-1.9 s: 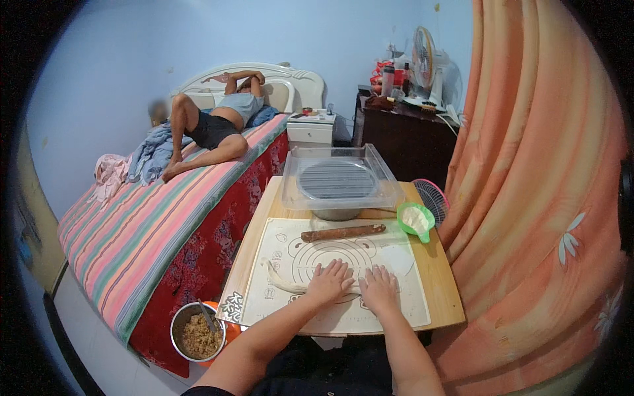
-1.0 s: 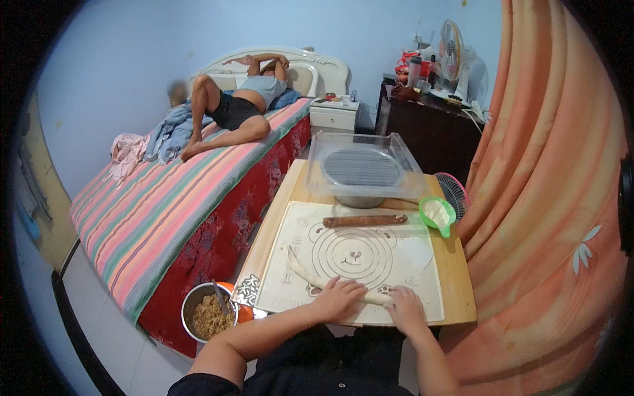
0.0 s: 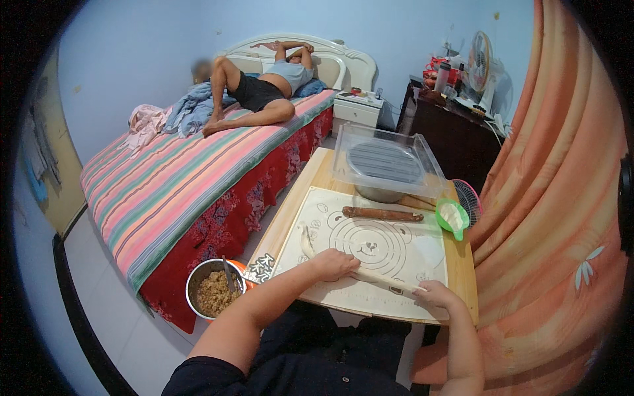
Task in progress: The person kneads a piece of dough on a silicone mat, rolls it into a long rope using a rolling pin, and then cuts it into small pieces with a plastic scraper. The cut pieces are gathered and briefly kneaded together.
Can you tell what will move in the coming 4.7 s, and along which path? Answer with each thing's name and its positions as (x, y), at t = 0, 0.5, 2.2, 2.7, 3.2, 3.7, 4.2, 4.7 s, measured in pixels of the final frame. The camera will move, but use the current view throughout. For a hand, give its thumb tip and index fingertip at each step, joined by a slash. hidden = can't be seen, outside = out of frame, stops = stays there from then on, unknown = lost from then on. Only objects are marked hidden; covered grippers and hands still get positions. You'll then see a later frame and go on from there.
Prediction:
long white dough rope: (360, 274) (361, 259) (346, 254) (353, 266) (362, 264) (356, 270) (343, 277) (342, 275)
left hand: (349, 275)/(352, 265) (410, 239)/(411, 228) (238, 199)/(247, 209) (363, 241)/(359, 223) (365, 255)/(364, 236) (359, 257)/(362, 237) (386, 294)/(391, 272) (380, 293)/(386, 271)
right hand: (413, 291)/(418, 294) (413, 225)/(413, 215) (422, 281)/(427, 284) (402, 253)/(411, 245) (396, 255)/(404, 246) (400, 261)/(408, 247) (399, 287)/(405, 270) (396, 288)/(402, 272)

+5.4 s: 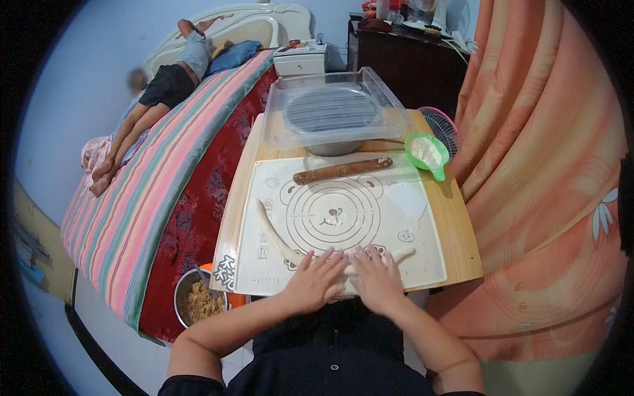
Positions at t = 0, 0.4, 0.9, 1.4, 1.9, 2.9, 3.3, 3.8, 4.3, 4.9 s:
long white dough rope: (329, 269) (331, 260) (327, 241) (340, 248) (332, 247) (316, 250) (310, 245) (326, 244) (329, 242) (324, 235)
left hand: (342, 280)/(345, 252) (347, 272)/(349, 244) (312, 247)/(317, 225) (326, 243)/(323, 225) (310, 247)/(307, 224) (255, 251)/(253, 239) (286, 221)/(284, 194) (329, 235)/(323, 214) (329, 227)/(324, 204) (325, 202)/(320, 183)
right hand: (353, 266)/(355, 246) (362, 266)/(366, 242) (390, 247)/(389, 235) (334, 238)/(336, 223) (335, 236)/(340, 217) (319, 260)/(333, 248) (332, 222)/(340, 207) (345, 230)/(353, 212) (374, 229)/(382, 212) (380, 216)/(386, 199)

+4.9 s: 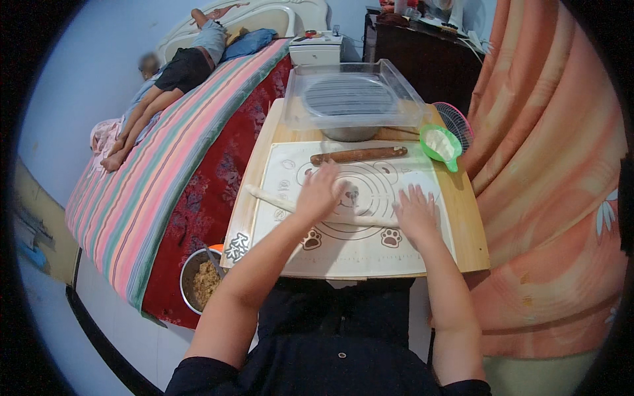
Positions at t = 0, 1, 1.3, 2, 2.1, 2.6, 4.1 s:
long white dough rope: (339, 219) (329, 238) (336, 238) (339, 228) (337, 231) (351, 224) (312, 246)
left hand: (343, 186)/(338, 168) (274, 211)/(268, 196) (282, 194)/(280, 186) (357, 208)/(353, 188) (358, 221)/(357, 200) (347, 225)/(345, 203) (332, 249)/(332, 226)
right hand: (395, 204)/(401, 187) (388, 250)/(392, 228) (411, 229)/(413, 212) (386, 215)/(394, 199) (381, 217)/(388, 201) (389, 214)/(396, 200) (349, 263)/(354, 237)

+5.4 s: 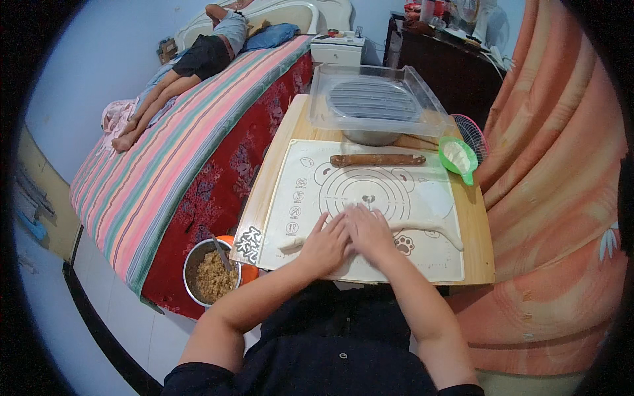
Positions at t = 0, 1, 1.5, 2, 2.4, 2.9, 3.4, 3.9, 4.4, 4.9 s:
long white dough rope: (371, 233) (363, 229) (337, 227) (363, 246) (366, 223) (371, 218) (371, 243) (363, 227) (349, 225) (327, 242)
left hand: (349, 246)/(350, 225) (330, 237)/(327, 208) (277, 223)/(286, 211) (352, 265)/(351, 232) (353, 222)/(348, 199) (357, 196)/(353, 173) (366, 256)/(378, 230) (286, 213)/(299, 201) (351, 239)/(362, 221) (372, 265)/(375, 237)
right hand: (352, 223)/(355, 208) (341, 222)/(347, 203) (339, 233)/(341, 213) (351, 251)/(354, 229) (358, 219)/(366, 199) (396, 191)/(406, 179) (410, 258)/(418, 235) (439, 246)/(435, 232) (427, 244)/(424, 227) (385, 252)/(392, 231)

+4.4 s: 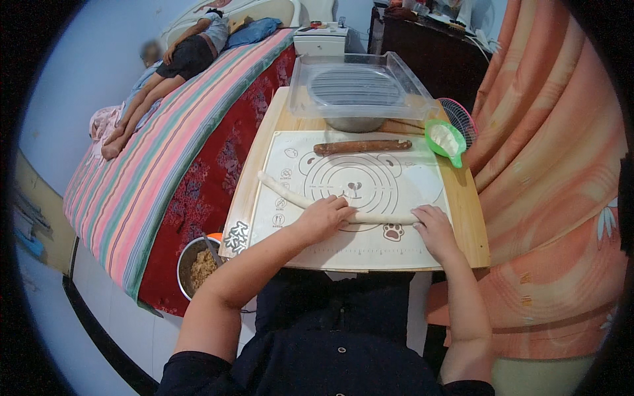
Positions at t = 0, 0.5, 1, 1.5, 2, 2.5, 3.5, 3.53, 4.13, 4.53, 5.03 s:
long white dough rope: (337, 214) (315, 233) (306, 225) (295, 227) (305, 222) (301, 223) (343, 229) (342, 222) (343, 220) (337, 241) (338, 234)
left hand: (339, 228)/(349, 209) (362, 253)/(364, 224) (362, 231)/(360, 206) (345, 234)/(346, 210) (352, 193)/(345, 172) (360, 224)/(357, 192) (330, 224)/(330, 202) (331, 210)/(329, 190) (309, 214)/(304, 194) (330, 254)/(329, 226) (316, 239)/(310, 213)
right hand: (418, 229)/(414, 212) (375, 240)/(381, 218) (378, 221)/(381, 199) (378, 228)/(383, 207) (376, 187)/(383, 168) (367, 235)/(364, 215) (347, 219)/(351, 200) (347, 204)/(352, 187) (359, 200)/(367, 181) (336, 244)/(338, 220) (344, 236)/(349, 214)

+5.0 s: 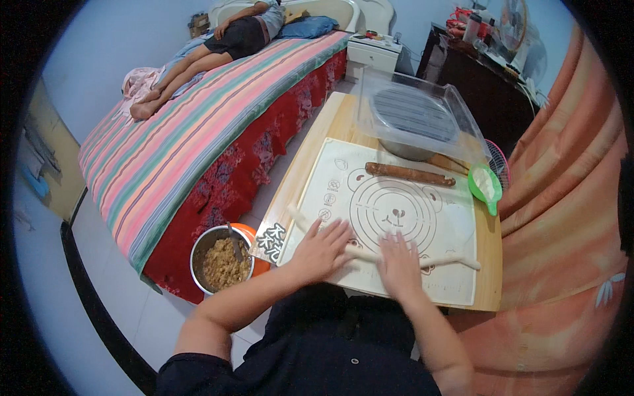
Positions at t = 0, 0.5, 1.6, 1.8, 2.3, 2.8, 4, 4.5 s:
long white dough rope: (371, 255) (374, 254) (373, 244) (382, 250) (386, 253) (382, 248) (394, 240) (377, 267)
left hand: (349, 256)/(349, 229) (335, 255)/(334, 226) (339, 213)/(338, 188) (332, 260)/(330, 229) (328, 252)/(333, 225) (333, 230)/(336, 206) (345, 240)/(354, 223) (301, 217)/(310, 207)
right hand: (376, 258)/(385, 237) (391, 266)/(398, 242) (392, 214)/(394, 201) (346, 247)/(352, 227) (350, 251)/(356, 227) (352, 238)/(361, 217) (400, 220)/(413, 207) (411, 247)/(421, 232)

